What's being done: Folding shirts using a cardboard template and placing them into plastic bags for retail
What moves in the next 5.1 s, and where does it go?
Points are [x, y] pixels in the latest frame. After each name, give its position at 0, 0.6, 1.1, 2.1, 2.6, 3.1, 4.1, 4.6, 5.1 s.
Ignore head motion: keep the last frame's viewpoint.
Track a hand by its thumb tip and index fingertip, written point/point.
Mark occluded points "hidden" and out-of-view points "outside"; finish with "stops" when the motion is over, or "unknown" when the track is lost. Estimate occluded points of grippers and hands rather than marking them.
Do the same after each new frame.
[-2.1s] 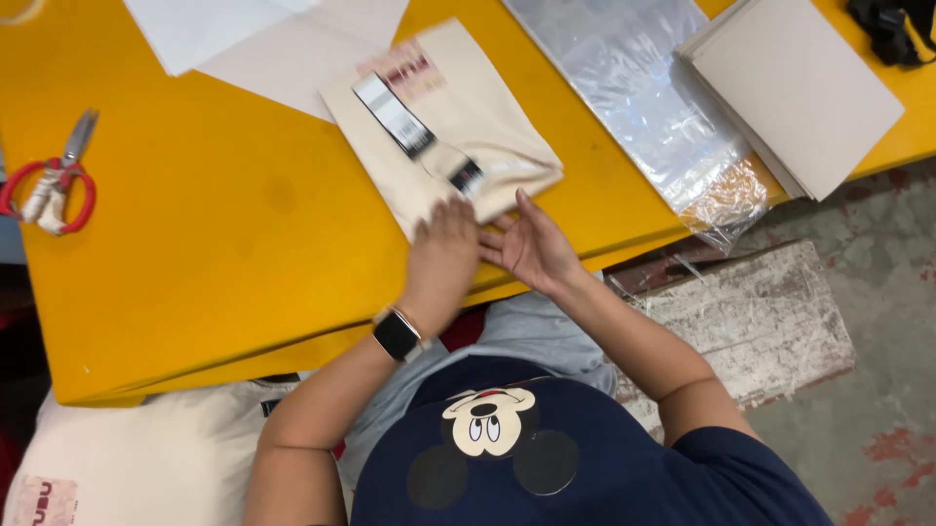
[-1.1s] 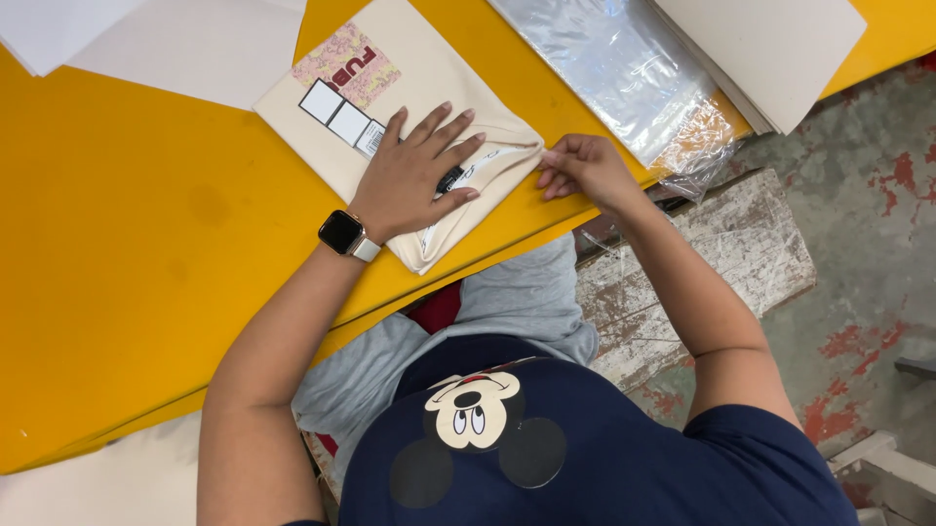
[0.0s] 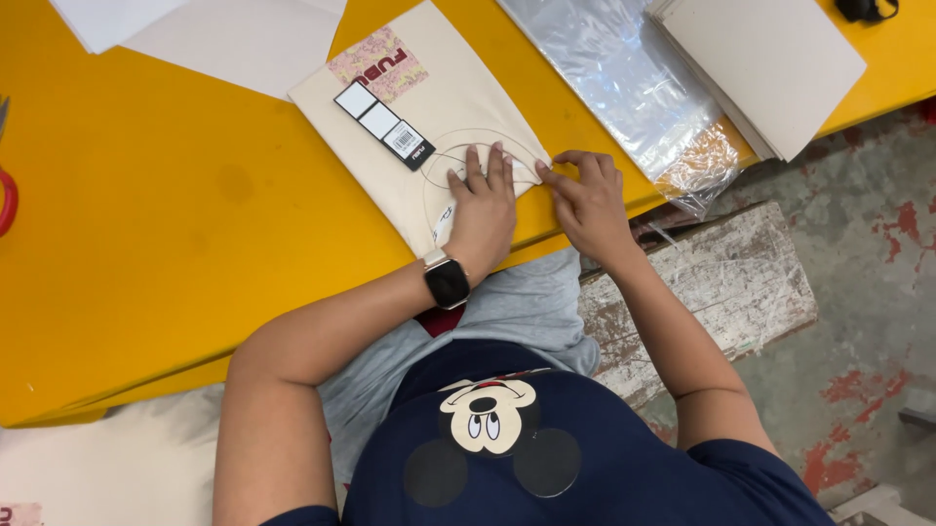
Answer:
folded cream T-shirt with hang tag: [420, 129] [500, 151] [585, 158] [479, 163] [463, 168] [468, 163] [474, 171] [465, 169] [421, 175]
white paper sheet: [246, 44] [246, 44] [321, 114] [300, 151] [287, 148] [322, 131] [418, 163] [410, 151] [388, 126]
left hand: [499, 205]/[504, 160] [509, 79]/[497, 43] [369, 196]/[359, 184] [343, 191]/[337, 136] [294, 152]/[264, 121] [311, 175]/[295, 145] [446, 196]/[407, 153] [476, 230]/[445, 184] [374, 206]/[393, 157]
right hand: [560, 190]/[537, 172] [556, 182]/[560, 166] [644, 179]/[624, 140] [546, 154]/[538, 123] [554, 138]/[598, 102] [469, 193]/[474, 154] [471, 177]/[492, 165] [556, 137]/[575, 133] [470, 291]/[466, 279]

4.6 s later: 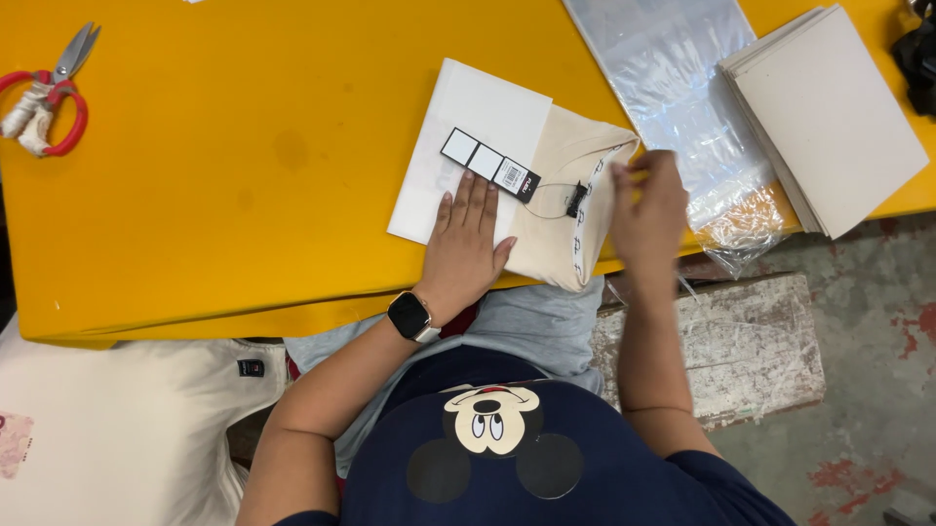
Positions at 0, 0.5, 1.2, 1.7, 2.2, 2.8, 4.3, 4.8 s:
folded cream T-shirt with hang tag: [515, 178] [471, 175] [461, 183] [471, 189] stops
white paper sheet: [471, 150] [455, 122] [455, 127] stops
clear plastic bag: [676, 110] [676, 110] [676, 110] [676, 110] [676, 110] [670, 68] outside outside
left hand: [513, 240]/[493, 189] [419, 196]/[447, 152] [473, 113]/[455, 54] [458, 132]/[454, 82] [424, 130]/[407, 90] [424, 137]/[404, 93] [373, 17]/[386, 19] outside
right hand: [615, 166]/[634, 165] [498, 298]/[496, 286] [488, 207]/[495, 160] [441, 120]/[445, 71] [461, 106]/[479, 74] outside [427, 24]/outside outside

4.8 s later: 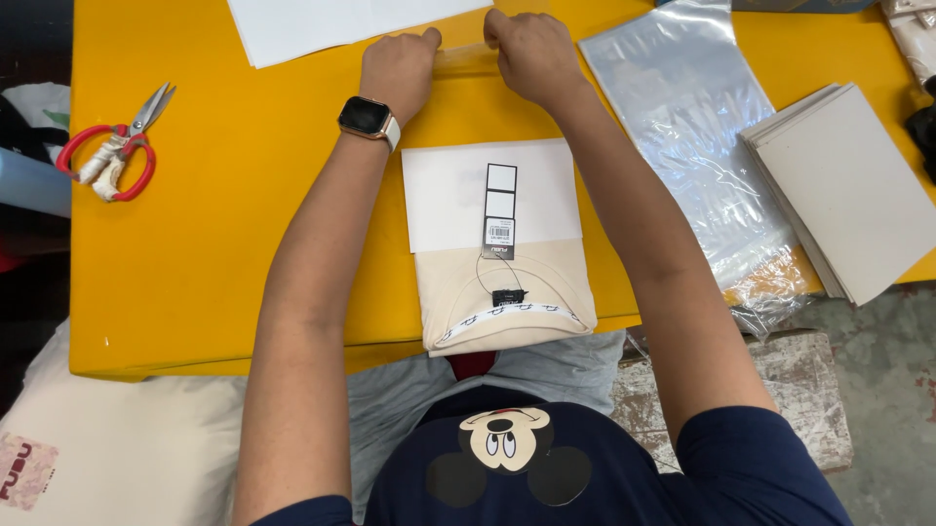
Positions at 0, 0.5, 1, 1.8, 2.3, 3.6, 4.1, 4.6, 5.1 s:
folded cream T-shirt with hang tag: [497, 245] [497, 245] [497, 245] [495, 247] [494, 252] [492, 278] [487, 280] [496, 259] [495, 248]
white paper sheet: [491, 196] [491, 196] [491, 196] [480, 195] [476, 203] [463, 245] [454, 250] [460, 225] [459, 216]
clear plastic bag: [461, 37] [465, 44] [475, 65] [495, 114] [474, 128] [418, 165] [406, 176] [399, 170] [397, 189]
left hand: [406, 65]/[423, 53] [405, 45]/[425, 32] [426, 108]/[440, 104] [399, 130]/[405, 139] [378, 181]/[380, 185] [366, 273]/[370, 275] [358, 265]/[361, 261] [360, 260]/[362, 258] [397, 288]/[401, 289]
right hand: [513, 48]/[497, 36] [491, 75]/[500, 29] [558, 94]/[549, 86] [525, 204]/[528, 161] [528, 205]/[520, 168] [523, 225]/[494, 203] [533, 239]/[508, 207] [454, 339]/[423, 319] [450, 322]/[420, 306]

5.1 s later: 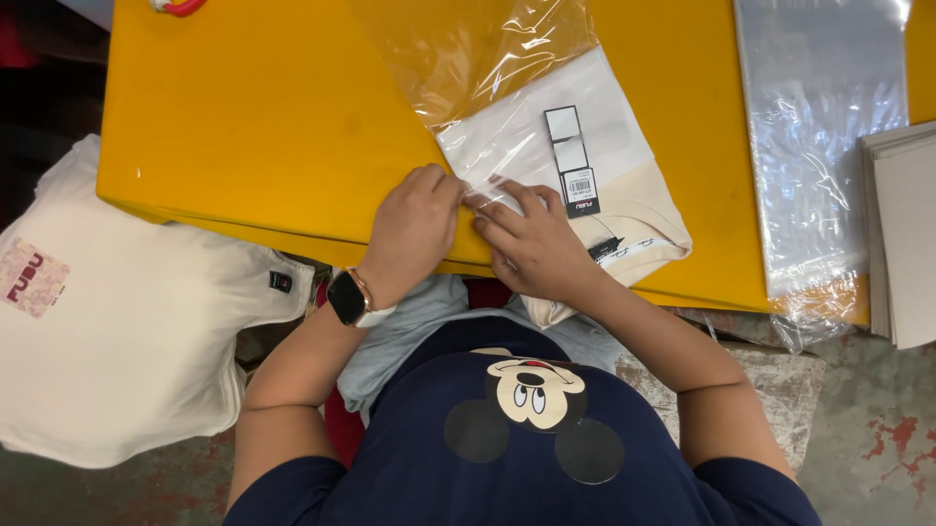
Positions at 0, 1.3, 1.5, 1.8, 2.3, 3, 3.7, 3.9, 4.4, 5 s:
folded cream T-shirt with hang tag: [563, 183] [549, 160] [548, 163] [547, 162] [559, 154] [564, 144] [565, 73] [577, 99] [598, 185] [598, 185]
white paper sheet: [544, 134] [528, 116] [526, 117] [526, 119] [540, 111] [555, 91] [545, 33] [541, 60] [581, 234] [581, 234]
clear plastic bag: [490, 80] [522, 104] [524, 107] [529, 115] [552, 137] [569, 156] [592, 124] [600, 129] [613, 150] [613, 150]
left hand: [452, 196]/[455, 199] [552, 254]/[571, 224] [550, 285]/[573, 225] [534, 269]/[585, 233] [582, 317]/[646, 277] [605, 324]/[653, 305] outside [459, 68]/[443, 4] [531, 146]/[537, 127] [519, 9]/[511, 25]
right hand: [496, 248]/[472, 222] [569, 275]/[578, 220] [607, 263]/[631, 219] [646, 251]/[634, 193] [643, 249]/[683, 250] [625, 290]/[602, 267] [664, 288]/[651, 234] [699, 259]/[719, 214] [761, 174]/[778, 135] [774, 94]/[769, 94]

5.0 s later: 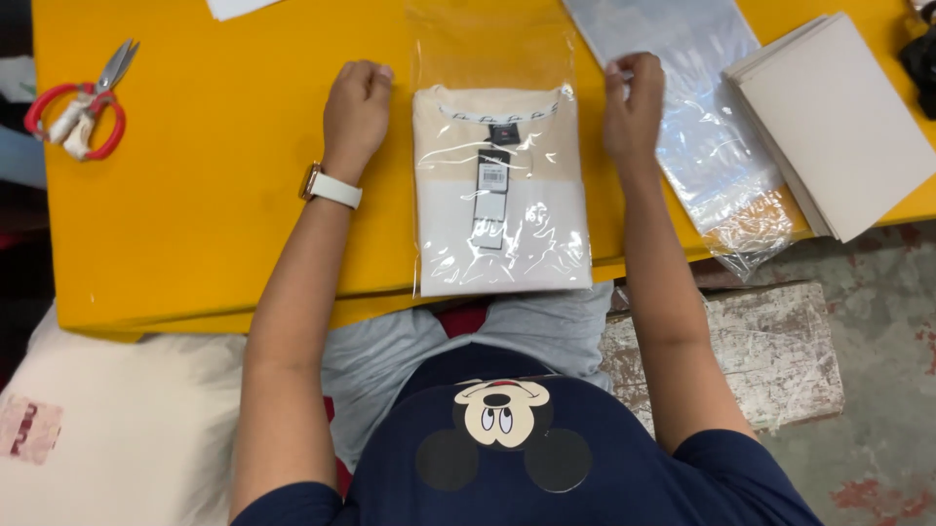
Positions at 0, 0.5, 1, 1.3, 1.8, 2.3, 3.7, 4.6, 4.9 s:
folded cream T-shirt with hang tag: [500, 190] [482, 128] [449, 35] [462, 107] stops
white paper sheet: [503, 237] [487, 197] [443, 19] [452, 76] stops
clear plastic bag: [499, 153] [482, 111] [453, 46] [468, 123] [468, 123] [470, 141] [478, 154] [481, 134] [481, 134]
thin clear adhesive backing strip: hidden hidden hidden [482, 246] [482, 246] [475, 235] [675, 290] [688, 313] hidden
left hand: [384, 70]/[386, 85] [383, 31]/[378, 28] [354, 113]/[370, 86] [381, 167]/[372, 140] [368, 128]/[368, 115] [447, 165]/[437, 107] [456, 176]/[444, 117] [342, 194]/[351, 171] [418, 176]/[409, 122]
right hand: [614, 67]/[614, 69] [573, 15]/[588, 15] [562, 74]/[553, 70] [558, 146]/[559, 114] [521, 149]/[520, 143] [429, 237]/[424, 223] [669, 319]/[670, 321] [708, 366]/[702, 362] [677, 193]/[662, 167]

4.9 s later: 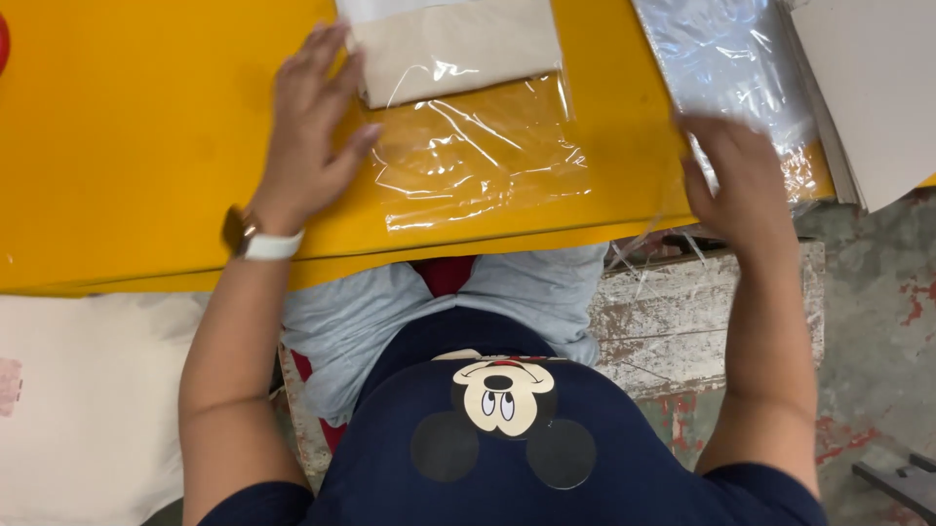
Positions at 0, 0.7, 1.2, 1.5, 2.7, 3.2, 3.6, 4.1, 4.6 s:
folded cream T-shirt with hang tag: [450, 26] [450, 26] [450, 26] [450, 26] [437, 96] [424, 86] [432, 80] [433, 54] [420, 90]
white paper sheet: [409, 6] [409, 6] [409, 6] [409, 6] [433, 75] [418, 59] [427, 52] [429, 15] [415, 47]
clear plastic bag: [461, 76] [460, 124] [458, 137] [447, 121] [441, 99] [428, 88] [435, 83] [434, 57] [420, 89]
left hand: [378, 125]/[365, 52] [407, 307]/[425, 191] [412, 242]/[421, 211] [375, 182]/[388, 180] [340, 130]/[318, 114] [342, 146]/[329, 143] [338, 124]/[323, 117] [456, 102]/[425, 11] [450, 151]/[411, 22]
right hand: [691, 155]/[677, 123] [574, 199]/[541, 165] [561, 207]/[541, 187] [585, 140]/[564, 141] [545, 84]/[548, 117] [574, 90]/[567, 111] [542, 80]/[552, 111] [540, 76]/[549, 110] [503, 137]/[499, 126]

